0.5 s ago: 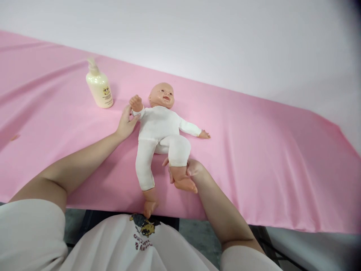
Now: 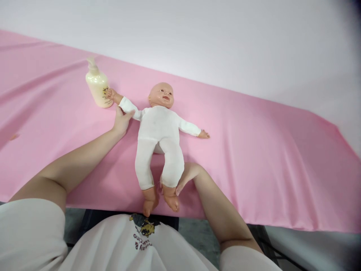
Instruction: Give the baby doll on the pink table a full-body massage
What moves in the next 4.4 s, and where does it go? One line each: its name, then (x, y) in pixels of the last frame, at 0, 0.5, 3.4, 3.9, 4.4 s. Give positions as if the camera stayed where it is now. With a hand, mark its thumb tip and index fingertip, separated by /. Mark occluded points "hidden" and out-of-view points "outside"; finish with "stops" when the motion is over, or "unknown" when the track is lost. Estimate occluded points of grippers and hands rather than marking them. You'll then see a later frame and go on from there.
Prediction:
left hand: (134, 109)/(126, 103) (140, 115)/(137, 103) (131, 108)/(129, 100) (145, 122)/(152, 120) (129, 105)/(120, 98)
right hand: (183, 200)/(162, 192) (196, 175)/(172, 170) (202, 199)/(179, 197) (176, 158)/(165, 155) (190, 195)/(168, 184)

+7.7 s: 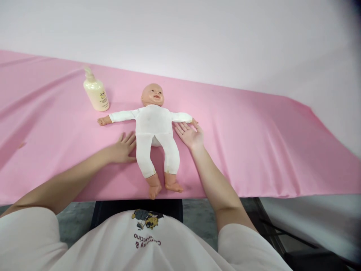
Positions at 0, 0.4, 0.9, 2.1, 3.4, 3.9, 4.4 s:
left hand: (139, 159)/(142, 138) (132, 188)/(153, 162) (143, 163)/(161, 169) (134, 158)/(149, 171) (140, 181)/(149, 189) unknown
right hand: (192, 123)/(184, 120) (193, 122)/(187, 120) (191, 121)/(190, 121) (185, 120)/(187, 117) (193, 123)/(194, 122) (182, 128)/(189, 116) (174, 134)/(178, 117)

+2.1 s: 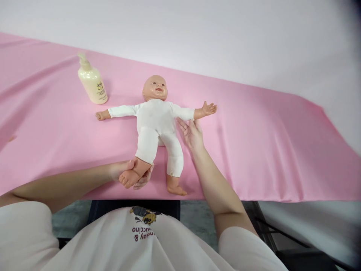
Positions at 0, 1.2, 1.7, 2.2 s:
left hand: (131, 158)/(147, 171) (137, 185)/(147, 191) unknown
right hand: (189, 118)/(191, 114) (196, 120)/(197, 119) (185, 126)/(194, 113) (176, 132)/(181, 113)

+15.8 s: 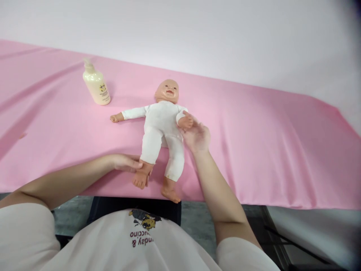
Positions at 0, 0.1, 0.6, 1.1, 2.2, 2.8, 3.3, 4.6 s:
left hand: (142, 164)/(150, 176) (139, 176)/(149, 185) (136, 158)/(147, 171) (148, 149)/(154, 161) (144, 137)/(132, 114) (200, 126)/(199, 123) (202, 123)/(193, 123) (195, 103)/(193, 114)
right hand: (200, 119)/(189, 114) (210, 118)/(200, 112) (212, 120)/(204, 112) (174, 134)/(173, 125) (217, 114)/(202, 110) (183, 122)/(185, 117) (198, 108)/(185, 111) (195, 109)/(184, 106)

